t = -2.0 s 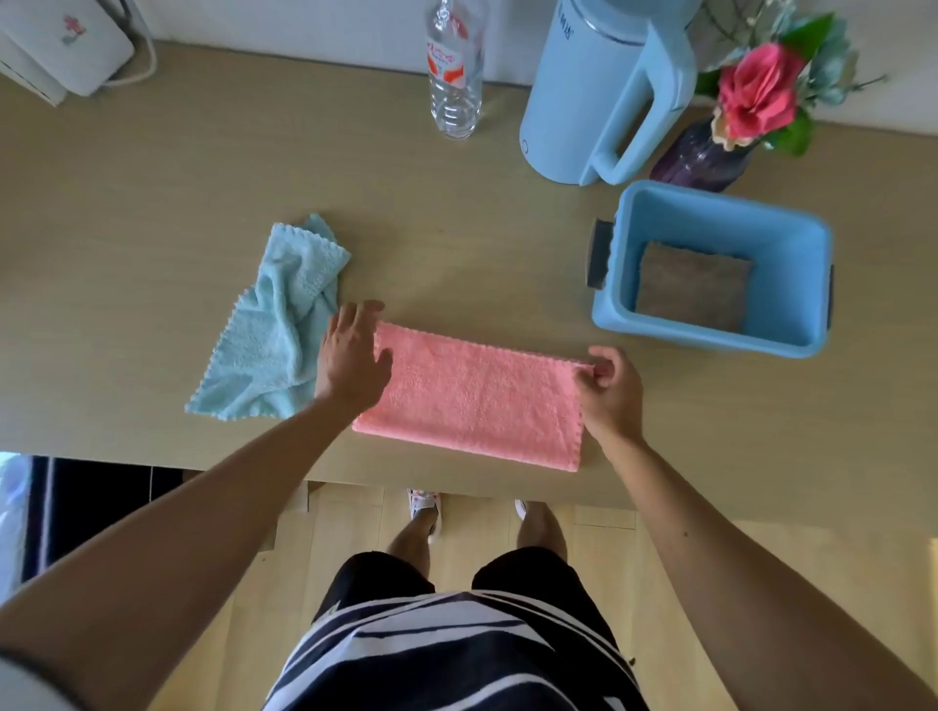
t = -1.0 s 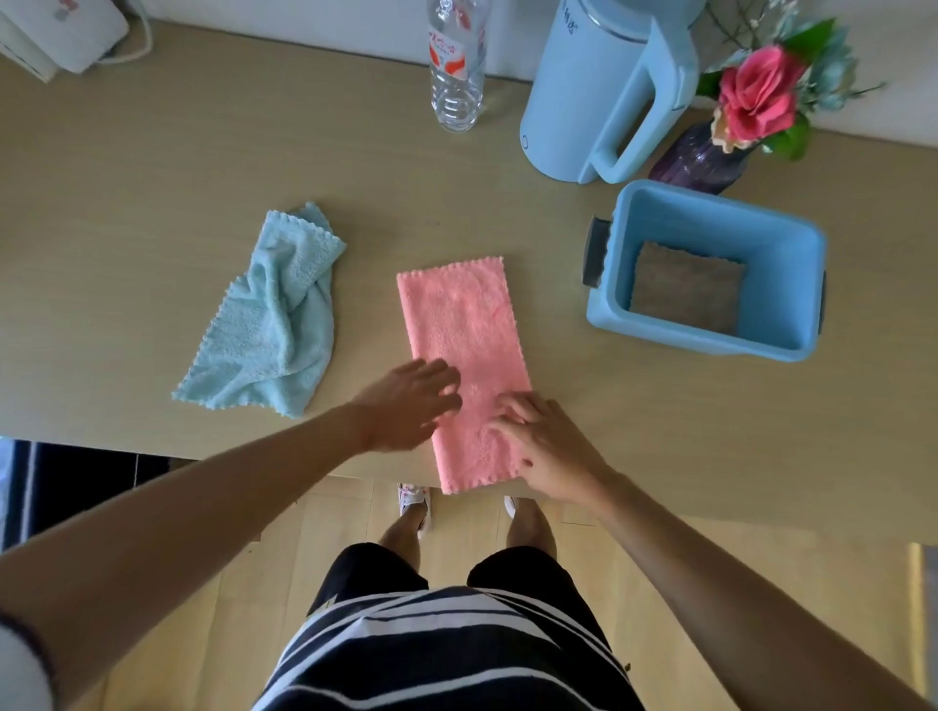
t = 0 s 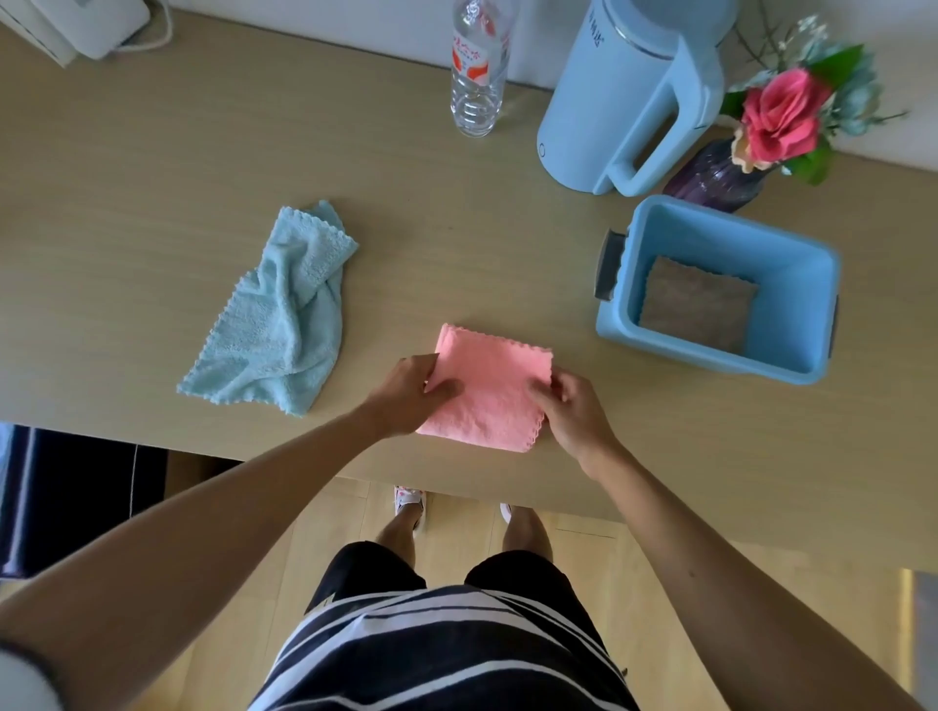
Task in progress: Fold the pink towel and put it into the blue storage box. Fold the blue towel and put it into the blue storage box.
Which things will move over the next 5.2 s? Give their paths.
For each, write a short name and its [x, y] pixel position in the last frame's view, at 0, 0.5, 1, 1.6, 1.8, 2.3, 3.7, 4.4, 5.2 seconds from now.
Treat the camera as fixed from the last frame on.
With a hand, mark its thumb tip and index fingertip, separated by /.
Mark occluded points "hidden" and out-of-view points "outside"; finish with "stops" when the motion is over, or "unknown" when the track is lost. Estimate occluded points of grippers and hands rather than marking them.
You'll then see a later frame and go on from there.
pink towel: [490, 388] [489, 386] [491, 383] [493, 391] [488, 407] [615, 286] [713, 305] [694, 312] [707, 309]
left hand: [456, 383]/[440, 396] [451, 364]/[437, 350] [470, 404]/[482, 355] [476, 386]/[487, 339] [476, 388]/[474, 375] [618, 303]/[607, 256] [687, 340]/[695, 277] [666, 335]/[680, 277] [484, 330]/[468, 284]
right hand: [523, 381]/[528, 395] [530, 366]/[527, 379] [494, 415]/[504, 403] [496, 421]/[508, 409] [510, 419]/[520, 398] [652, 313]/[668, 288] [753, 316]/[749, 282] [729, 321]/[717, 290] [545, 264]/[556, 218]

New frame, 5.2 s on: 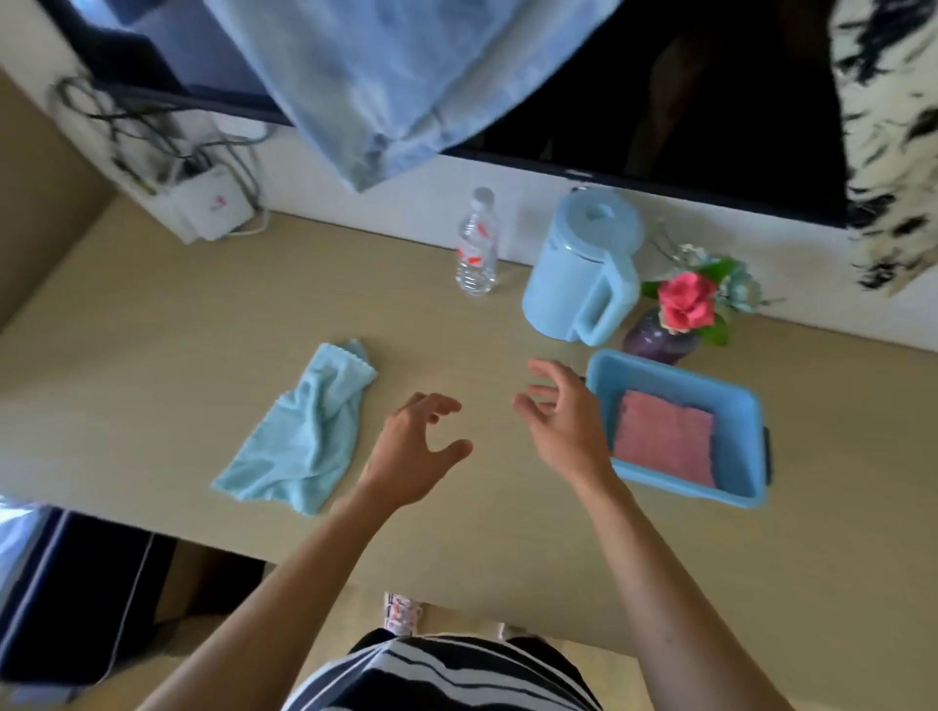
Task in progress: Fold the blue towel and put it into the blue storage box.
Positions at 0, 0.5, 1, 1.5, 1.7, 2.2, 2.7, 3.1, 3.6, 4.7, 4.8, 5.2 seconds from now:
light blue towel: [302, 430] [310, 425] [327, 410] [362, 451] [350, 421] [364, 409] [368, 411] [421, 366] [443, 336] [433, 473] [432, 471] [434, 462]
left hand: [470, 445]/[460, 409] [334, 511]/[330, 476] [296, 440]/[293, 450] [328, 366]/[360, 392] [337, 341]/[370, 381] [365, 318]/[382, 372] [344, 370]/[326, 362] [319, 332]/[317, 331] [283, 300]/[289, 298] [348, 418]/[356, 412] [352, 413]/[359, 408] [358, 398]/[364, 392]
right hand: [517, 397]/[527, 365] [382, 451]/[391, 418] [377, 454]/[385, 417] [290, 448]/[327, 357] [315, 460]/[340, 334] [330, 379]/[352, 359] [438, 360]/[422, 357] [500, 317]/[498, 312] [544, 329]/[543, 324] [508, 449]/[509, 452] [511, 445]/[511, 447] [520, 439]/[520, 447]

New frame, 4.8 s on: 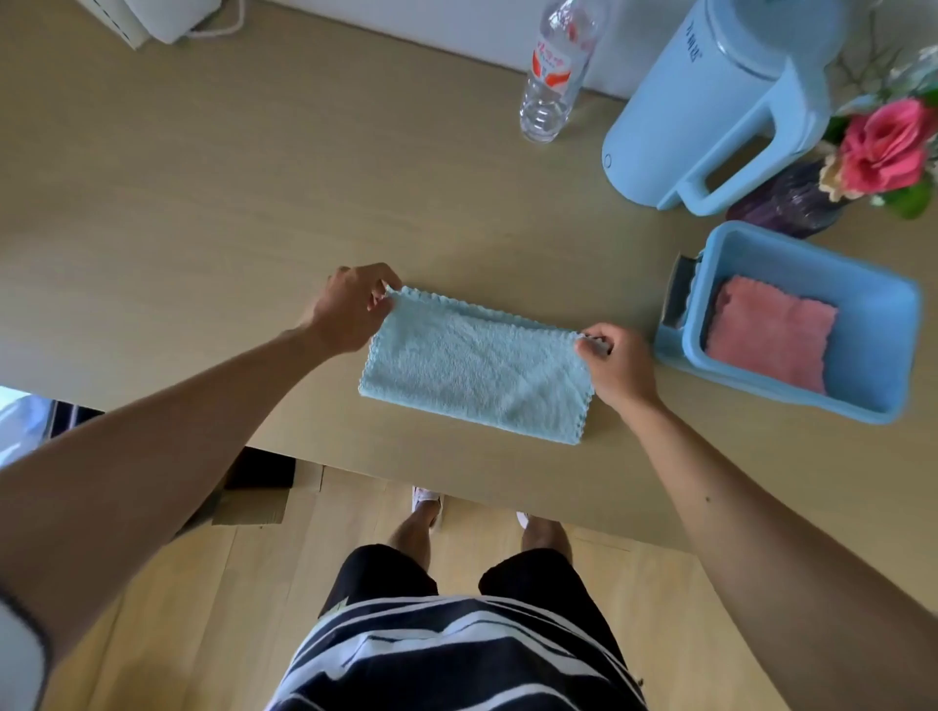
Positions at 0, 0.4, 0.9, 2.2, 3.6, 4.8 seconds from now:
light blue towel: [479, 365] [482, 354] [485, 350] [514, 351] [516, 339] [825, 277]
left hand: [386, 299]/[394, 292] [393, 279]/[399, 271] [483, 375]/[469, 370] [482, 388]/[465, 392] [502, 365]/[506, 306] [848, 275]/[830, 235]
right hand: [579, 339]/[578, 341] [591, 332]/[589, 341] [549, 378]/[546, 352] [535, 402]/[539, 406] [519, 378]/[531, 365] [878, 309]/[906, 251]

